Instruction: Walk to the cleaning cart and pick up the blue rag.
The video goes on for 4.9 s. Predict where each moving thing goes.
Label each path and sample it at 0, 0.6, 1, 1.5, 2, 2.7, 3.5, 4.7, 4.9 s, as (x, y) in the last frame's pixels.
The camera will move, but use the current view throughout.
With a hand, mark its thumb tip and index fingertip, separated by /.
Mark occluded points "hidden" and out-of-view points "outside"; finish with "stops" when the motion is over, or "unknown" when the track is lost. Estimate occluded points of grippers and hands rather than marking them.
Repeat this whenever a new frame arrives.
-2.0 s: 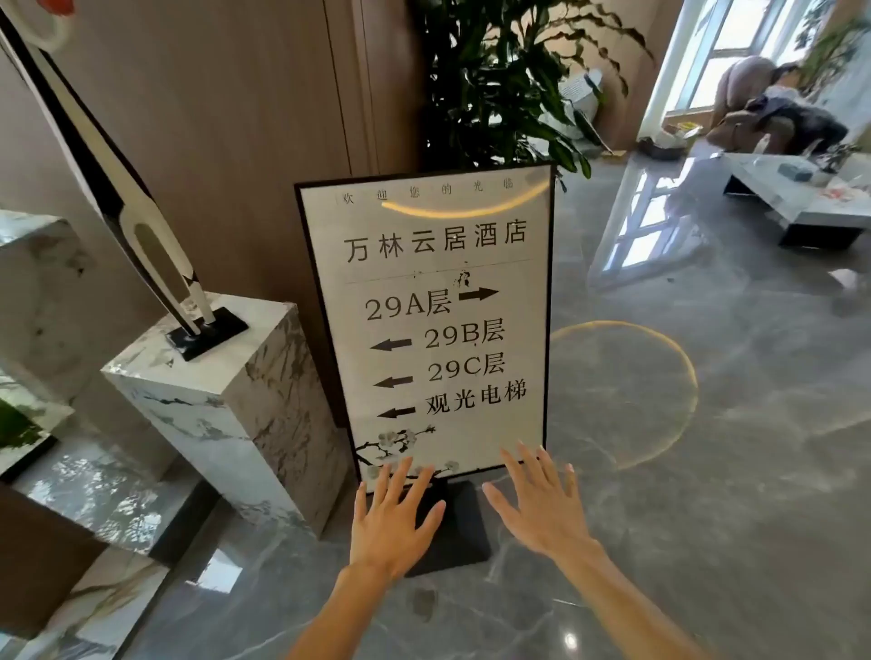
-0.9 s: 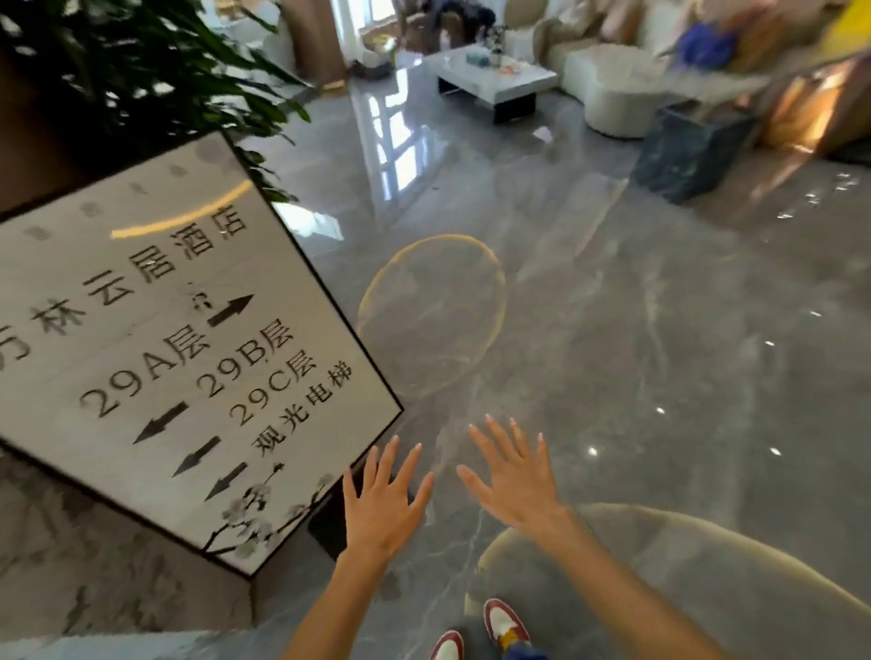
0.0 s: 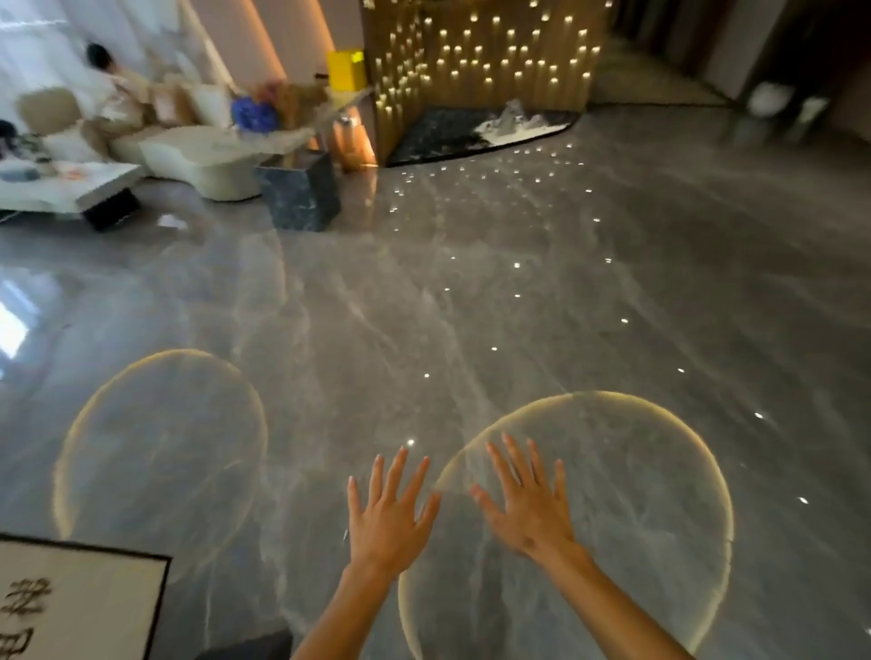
left hand: (440, 496)/(424, 454) (735, 562)/(726, 509) outside outside outside outside unknown
right hand: (478, 488)/(493, 438) (779, 595)/(818, 558) outside outside outside unknown

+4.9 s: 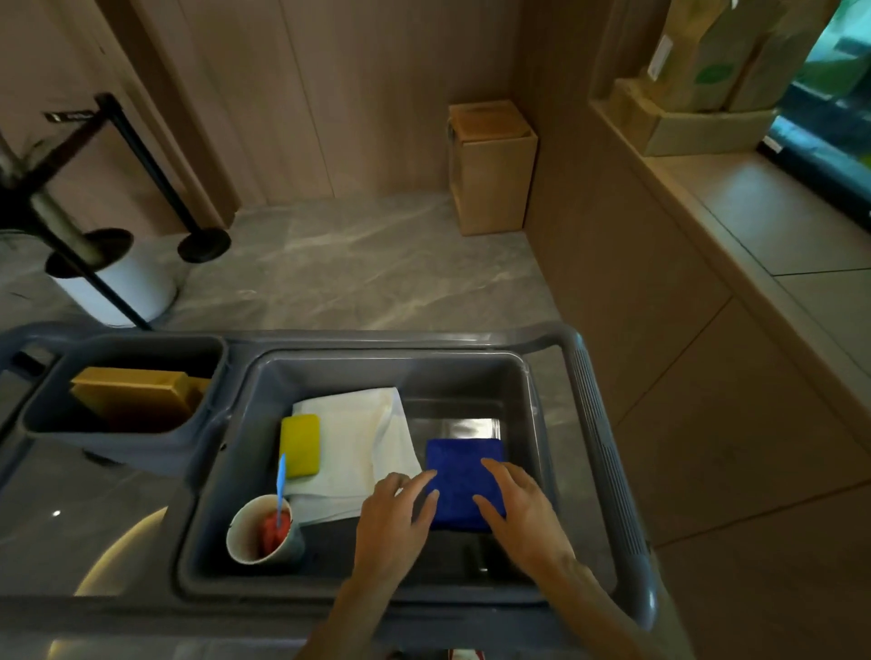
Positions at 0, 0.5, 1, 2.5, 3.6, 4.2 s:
blue rag: (463, 482) (463, 482) (463, 482) (452, 480) (450, 472) (449, 454)
left hand: (435, 493)/(428, 472) (444, 480)/(442, 465) (446, 484)/(444, 466) (430, 477)/(428, 454) (425, 469)/(426, 460) (420, 451)/(419, 440)
right hand: (478, 497)/(486, 456) (463, 483)/(462, 462) (460, 486)/(461, 463) (483, 492)/(478, 469) (481, 460)/(477, 465) (482, 470)/(483, 443)

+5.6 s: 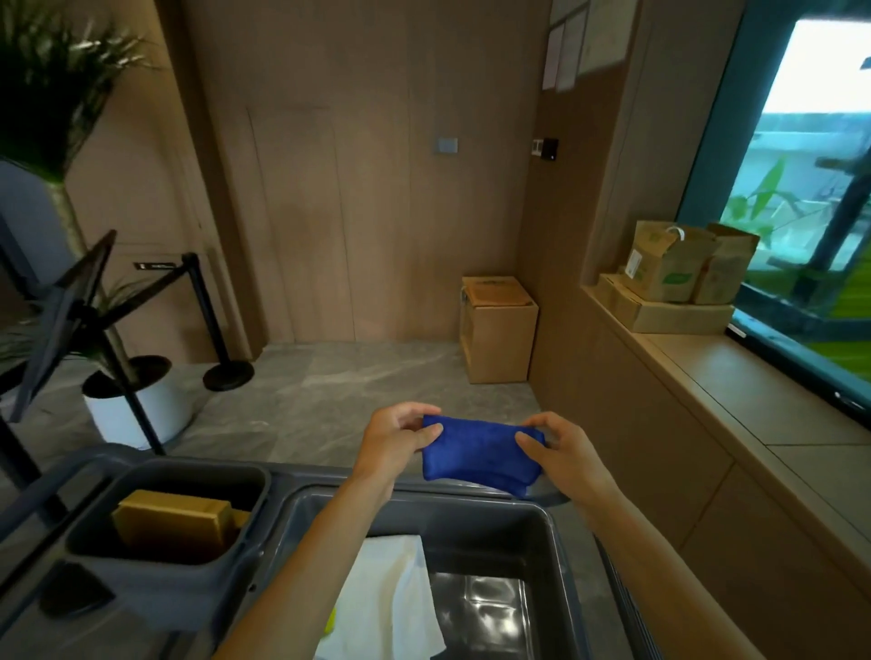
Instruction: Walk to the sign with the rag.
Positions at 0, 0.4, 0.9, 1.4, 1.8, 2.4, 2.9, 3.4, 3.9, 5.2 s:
blue rag: (480, 453) (444, 467) (337, 518) outside outside hidden hidden hidden hidden hidden
left hand: (436, 431)/(440, 412) (395, 454)/(396, 432) (276, 532)/(266, 506) outside outside unknown
right hand: (520, 438)/(519, 427) (483, 445)/(482, 432) (374, 493)/(368, 468) (126, 616)/(103, 578) outside unknown

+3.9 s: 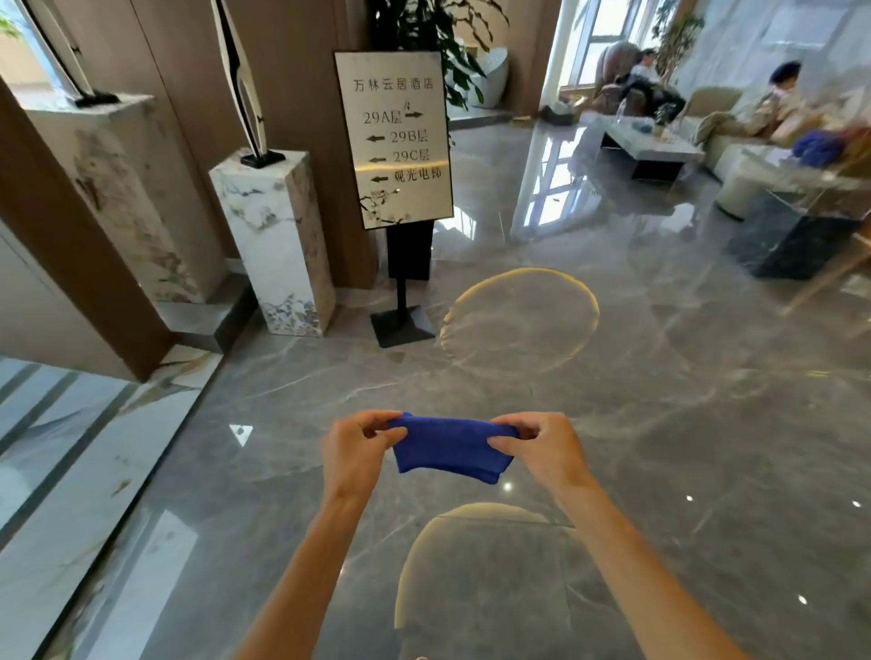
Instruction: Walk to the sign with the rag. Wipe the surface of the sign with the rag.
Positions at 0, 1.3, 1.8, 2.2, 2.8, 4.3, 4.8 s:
blue rag: (453, 446) (431, 263) (399, 217) (401, 205) (430, 174) (407, 153) (414, 146)
left hand: (397, 429)/(402, 416) (399, 260)/(399, 251) (372, 218)/(371, 209) (378, 201)/(378, 194) (410, 174)/(410, 164) (394, 158)/(395, 149) (399, 147)/(399, 142)
right hand: (492, 445)/(486, 428) (454, 261)/(451, 250) (420, 218)/(413, 202) (421, 204)/(418, 198) (443, 170)/(442, 165) (409, 143)/(405, 159) (414, 141)/(412, 153)

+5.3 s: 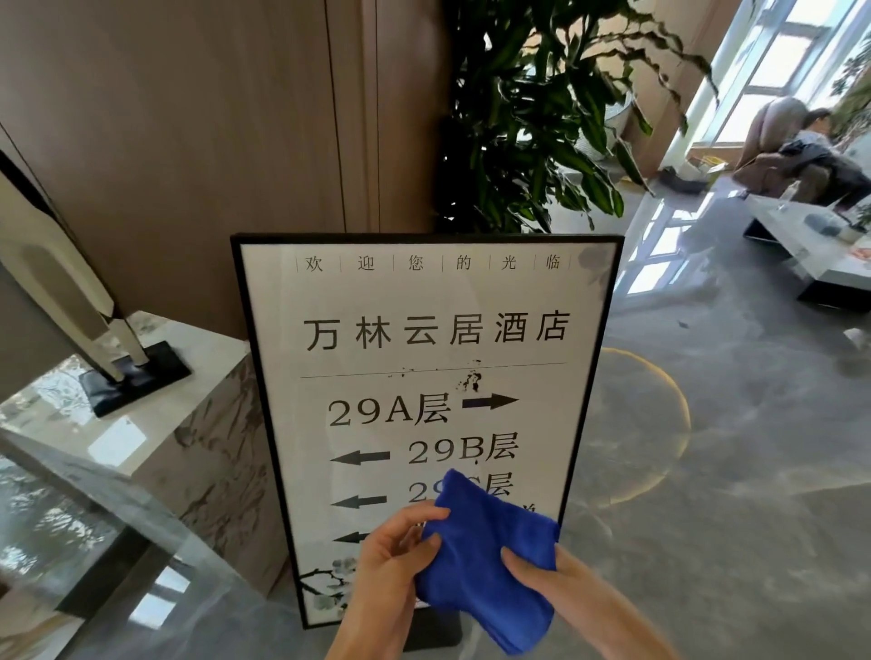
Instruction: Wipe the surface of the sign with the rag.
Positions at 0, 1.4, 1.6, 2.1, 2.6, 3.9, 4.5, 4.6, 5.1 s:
blue rag: (490, 558) (492, 559) (491, 563) (504, 538) hidden (538, 367) (540, 356) (537, 357) (439, 362)
left hand: (442, 547)/(450, 524) (451, 537)/(460, 513) (453, 539)/(461, 516) (452, 539)/(458, 516) (281, 410)/(269, 369) (273, 395)/(272, 357) (280, 395)/(270, 358) (280, 403)/(271, 365) (288, 405)/(277, 370)
right hand: (494, 549)/(491, 531) (503, 525)/(475, 518) (501, 529)/(480, 529) unknown

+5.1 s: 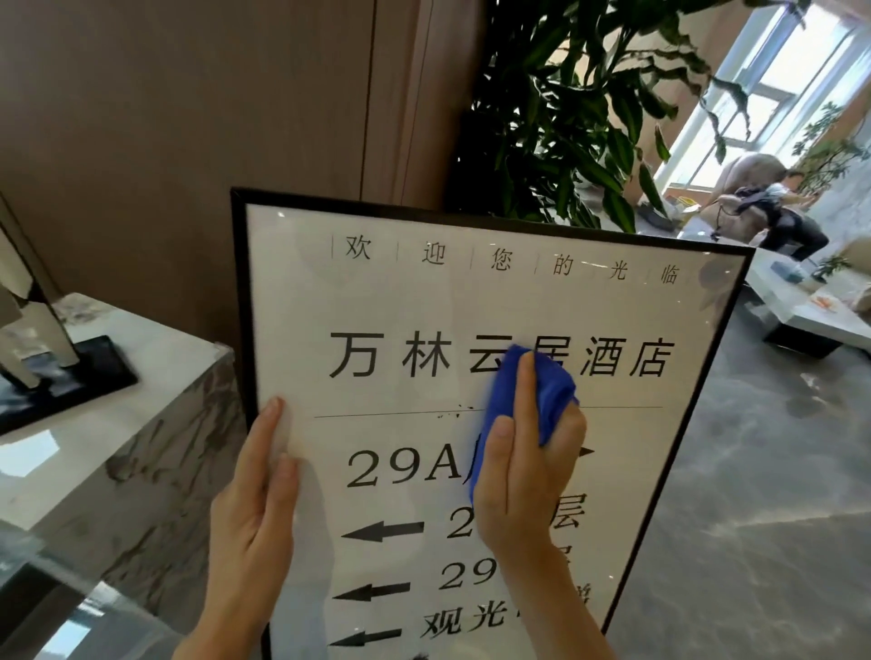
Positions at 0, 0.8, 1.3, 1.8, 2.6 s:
blue rag: (520, 408) (483, 424) (681, 414) (613, 403) (377, 611)
left hand: (288, 455)/(282, 406) (277, 454)/(277, 403) (284, 451)/(288, 410) (278, 464)/(283, 418) (268, 470)/(268, 423)
right hand: (514, 416)/(545, 360) (478, 414)/(503, 358) (682, 410)/(726, 366) (606, 409)/(625, 364) (361, 636)/(334, 631)

